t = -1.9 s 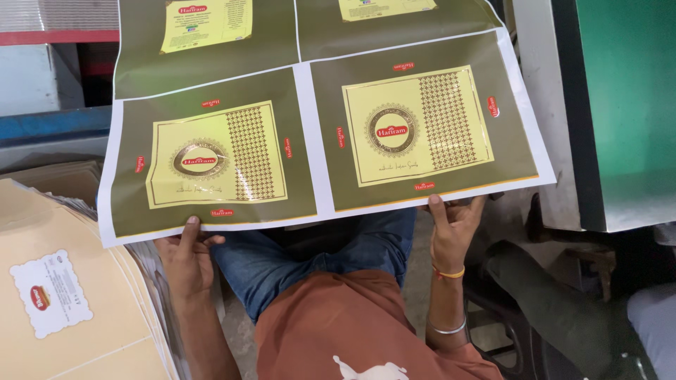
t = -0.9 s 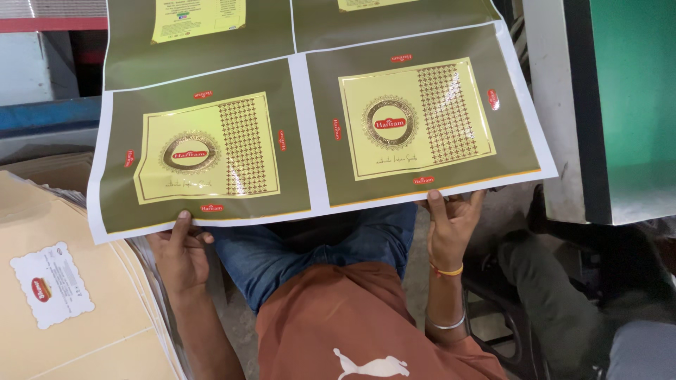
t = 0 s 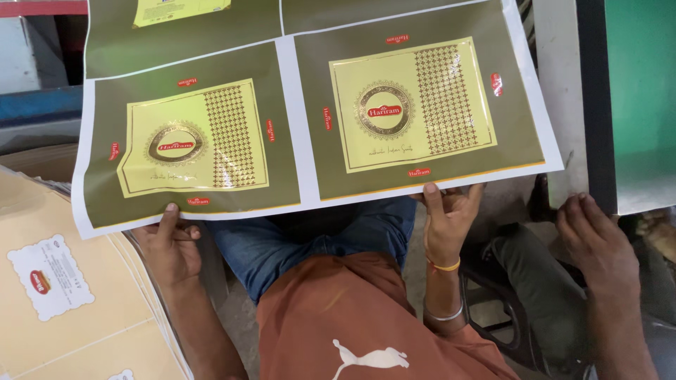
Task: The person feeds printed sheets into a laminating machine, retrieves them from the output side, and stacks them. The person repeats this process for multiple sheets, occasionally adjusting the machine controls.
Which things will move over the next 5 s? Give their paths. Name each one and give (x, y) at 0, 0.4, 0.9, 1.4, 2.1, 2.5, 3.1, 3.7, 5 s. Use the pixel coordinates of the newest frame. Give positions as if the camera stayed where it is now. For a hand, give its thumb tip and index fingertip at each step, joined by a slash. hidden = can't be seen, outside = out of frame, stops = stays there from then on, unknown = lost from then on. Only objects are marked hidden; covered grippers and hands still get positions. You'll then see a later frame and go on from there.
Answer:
olive green and yellow printed sheet: (300, 93) (297, 94) (302, 94) (302, 93) (306, 96) (304, 95) (304, 93) (264, 53) outside
left hand: (172, 207)/(148, 195) (172, 208)/(151, 197) (168, 210)/(141, 196) (166, 209)/(141, 196) (166, 209)/(139, 195) (165, 209)/(139, 196) (169, 209)/(141, 194) (224, 146)/(235, 131) outside
right hand: (431, 183)/(479, 152) (431, 182)/(476, 150) (425, 195)/(478, 164) (424, 200)/(480, 169) (431, 200)/(485, 168) (429, 201)/(487, 170) (430, 202)/(495, 174) (405, 178)/(439, 137) (387, 157)/(386, 146)

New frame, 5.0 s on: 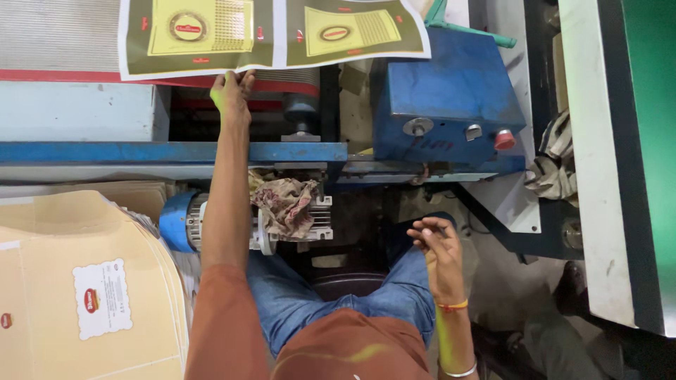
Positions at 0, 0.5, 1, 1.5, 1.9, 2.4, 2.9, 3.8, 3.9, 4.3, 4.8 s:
olive green and yellow printed sheet: (275, 34) (144, 61) (60, 97) (71, 88) (71, 88) (71, 88) hidden hidden hidden hidden hidden
left hand: (230, 60)/(237, 62) (263, 63)/(255, 41) (257, 65)/(251, 60) (247, 88)/(251, 90) (253, 85)/(257, 89) (252, 87)/(258, 90) (250, 88)/(256, 92) (247, 101)/(254, 104) (244, 106)/(254, 110) (261, 171)/(274, 173) (259, 187)/(271, 186)
right hand: (427, 232)/(426, 222) (413, 240)/(412, 230) (451, 259)/(460, 247) (568, 289)/(635, 309) (547, 286)/(624, 312) (550, 276)/(615, 308) (529, 282)/(607, 306) (607, 311)/(616, 299) (606, 300)/(604, 289) (593, 297)/(601, 284) (645, 302)/(659, 291)

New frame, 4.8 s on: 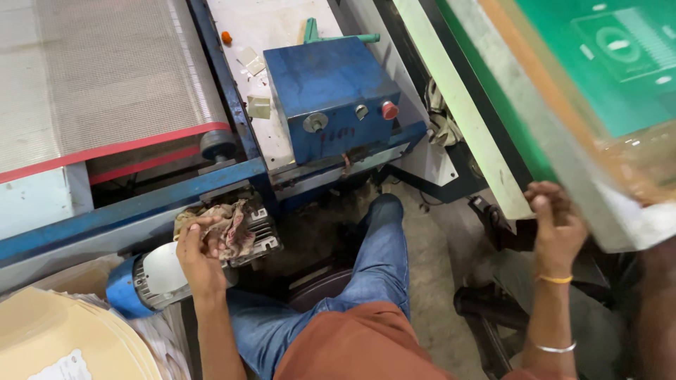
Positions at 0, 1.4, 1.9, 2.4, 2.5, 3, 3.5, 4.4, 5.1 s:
left hand: (195, 226)/(207, 221) (175, 153)/(171, 139) (167, 151)/(170, 152) (166, 150)/(169, 151) (166, 151)/(170, 151) (165, 148)/(169, 149) stops
right hand: (541, 197)/(547, 184) (319, 105)/(332, 108) (294, 94)/(300, 71) (287, 91)/(295, 70) (286, 87)/(297, 71) (292, 76)/(296, 71) stops

